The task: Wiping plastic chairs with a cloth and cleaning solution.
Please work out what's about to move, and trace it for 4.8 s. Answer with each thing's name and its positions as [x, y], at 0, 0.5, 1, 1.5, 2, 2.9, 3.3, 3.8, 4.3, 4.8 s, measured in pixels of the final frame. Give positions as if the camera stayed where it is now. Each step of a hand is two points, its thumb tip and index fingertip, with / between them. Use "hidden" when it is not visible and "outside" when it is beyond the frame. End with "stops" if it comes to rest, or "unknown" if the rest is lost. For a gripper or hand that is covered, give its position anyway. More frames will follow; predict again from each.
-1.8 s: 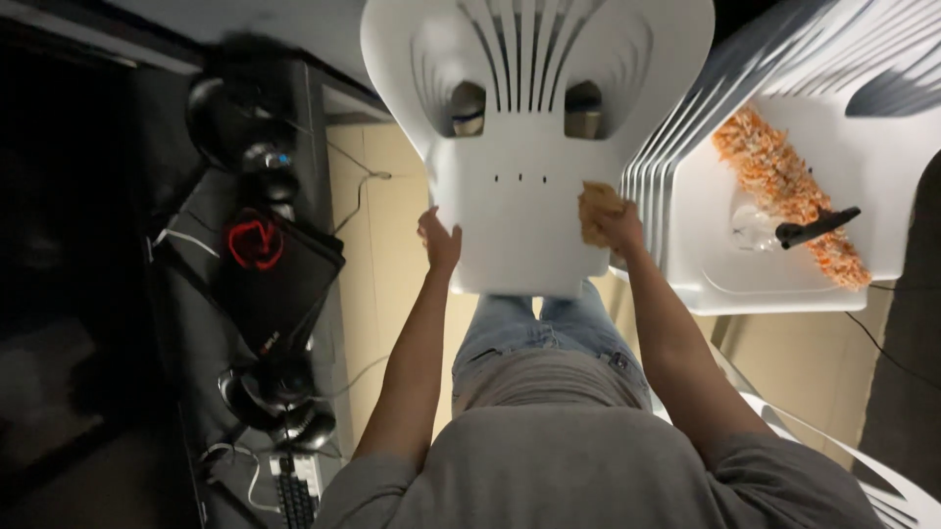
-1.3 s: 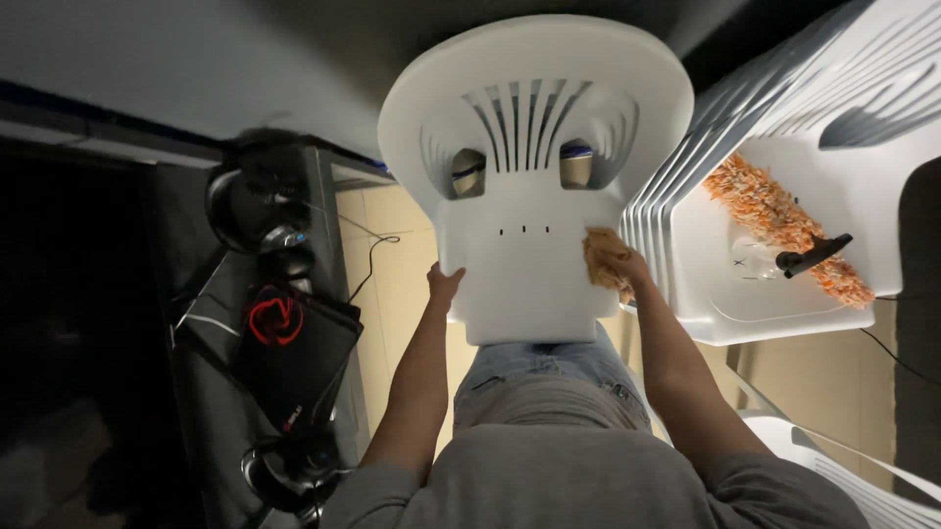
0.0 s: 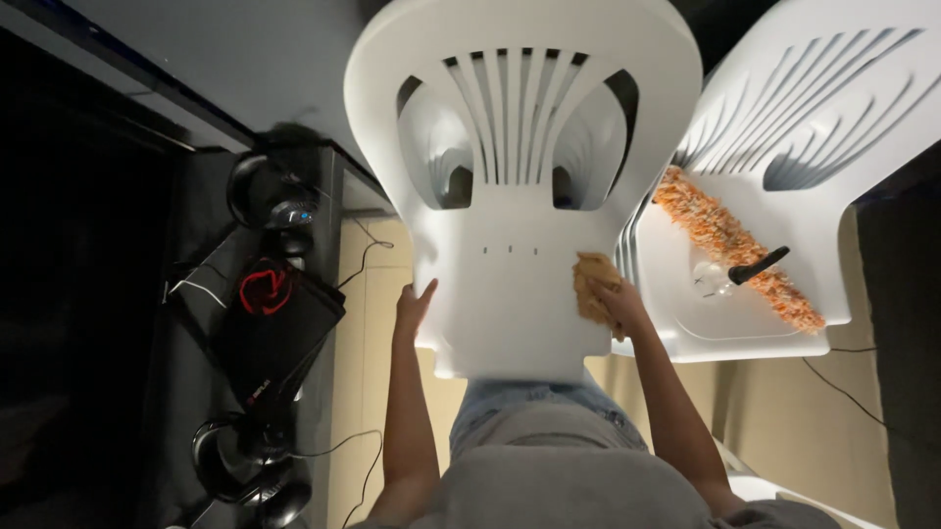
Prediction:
tan cleaning cloth: [595, 285] [580, 296] [617, 404] [719, 478] [740, 491] [700, 423] [704, 417] [703, 437] [687, 410] [689, 417]
white plastic chair: [510, 256] [474, 271] [532, 400] outside outside [890, 470] [878, 461] [889, 512] outside outside
left hand: [440, 281]/[417, 281] [390, 293]/[384, 295] [392, 347]/[392, 341] [499, 360]/[491, 346] [549, 326]/[537, 308] [573, 266]/[563, 257] [602, 269]/[591, 261] [651, 311]/[621, 290] [655, 366]/[645, 349] [659, 395]/[663, 394]
right hand: [590, 281]/[594, 280] [574, 290]/[585, 287] [613, 399]/[619, 390] [719, 477]/[722, 466] [745, 489]/[748, 481] [704, 423]/[710, 419] [709, 416]/[716, 416] [711, 433]/[716, 434] [686, 411]/[695, 407] [718, 444]/[707, 420]

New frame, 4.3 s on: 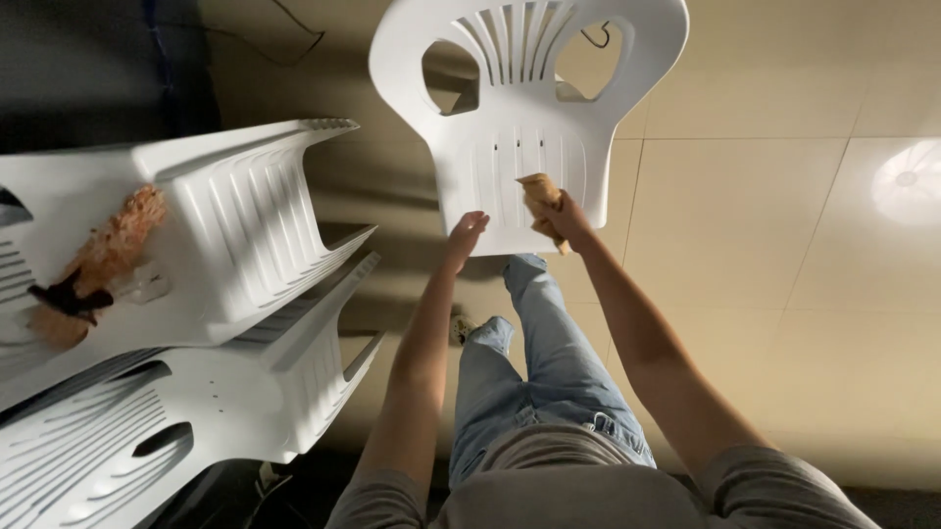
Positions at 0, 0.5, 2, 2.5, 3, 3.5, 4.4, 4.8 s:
tan cleaning cloth: [543, 203] [522, 220] [445, 186] [401, 116] [384, 116] [369, 108] [377, 101] [354, 153]
clear spray bottle with black trigger: [118, 291] [118, 291] [118, 291] [335, 17] [337, 25] [377, 24] [371, 19] [371, 19]
left hand: [487, 217]/[481, 213] [504, 230]/[512, 223] [420, 200]/[428, 188] [376, 128]/[385, 114] [362, 127]/[373, 116] [344, 123]/[357, 108] [344, 112]/[359, 99] [328, 155]/[335, 149]
right hand: [539, 207]/[548, 192] [530, 219]/[514, 213] [465, 147]/[463, 135] [415, 58]/[405, 12] [418, 82]/[411, 83] [429, 60]/[420, 55] [389, 65]/[378, 55] [351, 134]/[354, 149]

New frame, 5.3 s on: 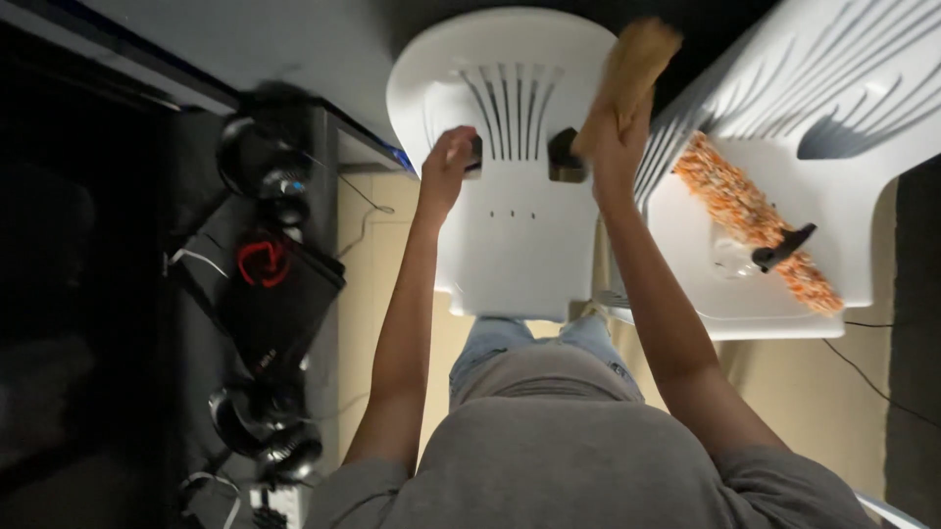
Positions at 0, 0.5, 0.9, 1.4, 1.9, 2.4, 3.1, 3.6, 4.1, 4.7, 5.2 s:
tan cleaning cloth: [629, 81] [573, 34] [493, 48] [599, 53] [465, 100] [447, 182] [531, 184] [462, 248] [475, 193] [500, 232] [487, 253]
left hand: [469, 145]/[474, 132] [467, 65]/[460, 30] [480, 69]/[453, 28] [420, 59]/[428, 23] [386, 121]/[408, 91] [415, 200]/[433, 192] [438, 217]/[431, 206] [424, 226]/[437, 218] [424, 250]/[420, 244] [463, 262]/[444, 251] [485, 270]/[473, 256]
right hand: [605, 106]/[630, 71] [567, 73]/[573, 42] [482, 80]/[489, 51] [569, 80]/[588, 45] [440, 130]/[448, 99] [432, 209]/[445, 183] [518, 203]/[528, 179] [457, 274]/[444, 250] [473, 205]/[476, 188] [506, 256]/[497, 242] [481, 273]/[478, 251]

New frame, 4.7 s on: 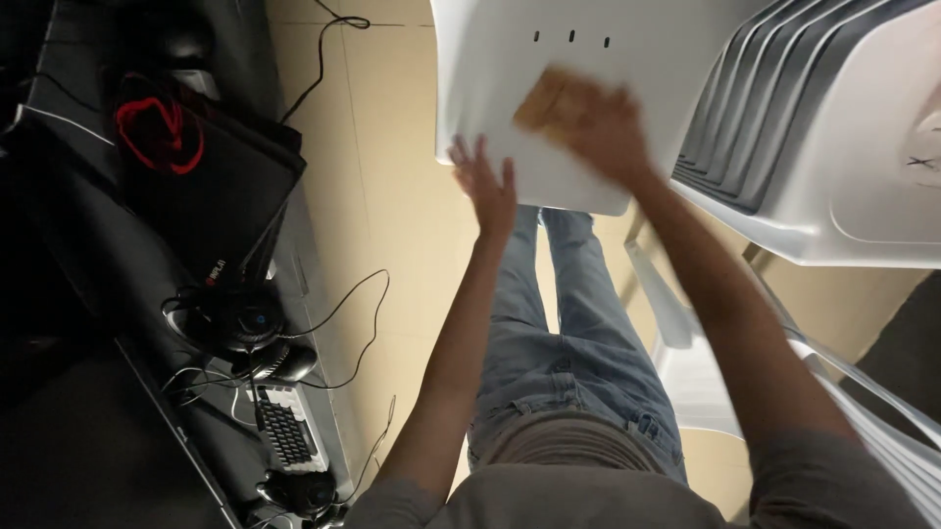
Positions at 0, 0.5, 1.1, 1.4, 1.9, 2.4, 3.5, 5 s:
tan cleaning cloth: [559, 103] [544, 150] [636, 17] [591, 102] outside outside outside outside
left hand: [504, 157]/[474, 137] [534, 169]/[516, 144] [575, 168]/[571, 146] [568, 162]/[564, 138] outside outside outside [667, 44]/outside
right hand: [564, 143]/[552, 119] [531, 178]/[530, 146] [616, 57]/[618, 17] [600, 138]/[595, 111] outside outside outside outside

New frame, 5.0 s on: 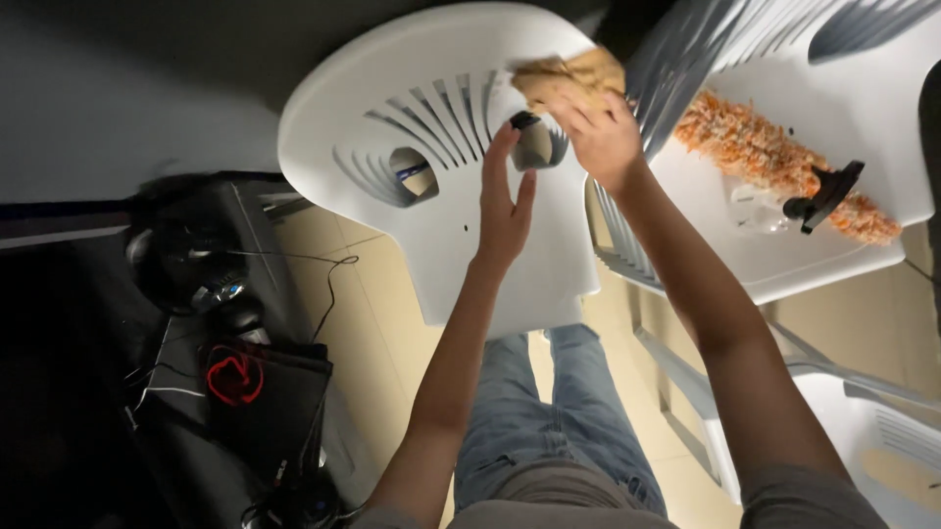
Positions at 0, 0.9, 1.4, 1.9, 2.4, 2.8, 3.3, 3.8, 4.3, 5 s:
tan cleaning cloth: [570, 79] [570, 226] [750, 205] [778, 211] stops
white plastic chair: [478, 228] [478, 228] [478, 228] [478, 228] [539, 196] [534, 200] [510, 224] [499, 249] [547, 311] [623, 366]
left hand: [528, 172]/[507, 132] [564, 258]/[546, 230] [691, 219]/[679, 175] [596, 237]/[593, 219] [495, 257]/[464, 244] [479, 244]/[454, 241] [459, 270]/[433, 269] [437, 297]/[413, 292] [440, 340]/[412, 334] [478, 343]/[455, 325]
right hand: [575, 124]/[547, 103] [569, 224]/[567, 206] [737, 199]/[740, 178] [616, 245]/[617, 215] [613, 206]/[639, 187] [607, 206]/[631, 200] [583, 230]/[610, 225] [581, 248]/[607, 241] [638, 282]/[645, 270] [671, 354]/[677, 351]

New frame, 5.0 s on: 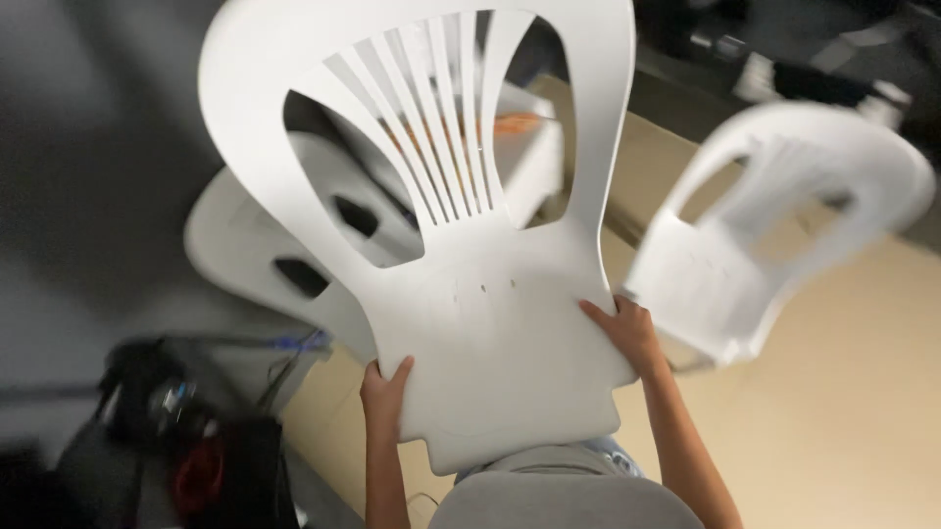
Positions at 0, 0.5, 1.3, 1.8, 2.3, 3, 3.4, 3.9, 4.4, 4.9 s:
tan cleaning cloth: [544, 144] [544, 144] [544, 144] [544, 144] [544, 144] [544, 144] [544, 144] [544, 144] [486, 108] [398, 160]
white plastic chair: [485, 292] [480, 271] [454, 252] [503, 226] [530, 240] [810, 222] stops
left hand: [411, 356]/[394, 354] [391, 301]/[374, 294] [373, 285]/[360, 273] [431, 253]/[415, 248] [459, 252]/[441, 250] [538, 273]/[532, 260] [527, 219]/[525, 214] [526, 187]/[526, 185] [501, 172]/[504, 173] [419, 210]/[399, 203]
right hand: [585, 305]/[606, 309] [572, 309]/[588, 323] [535, 302]/[549, 307] [561, 275]/[576, 284] [576, 284]/[588, 297] [548, 274]/[554, 262] [559, 235]/[560, 226] [545, 147]/[554, 118] [511, 134]/[515, 132] [466, 161]/[465, 172]

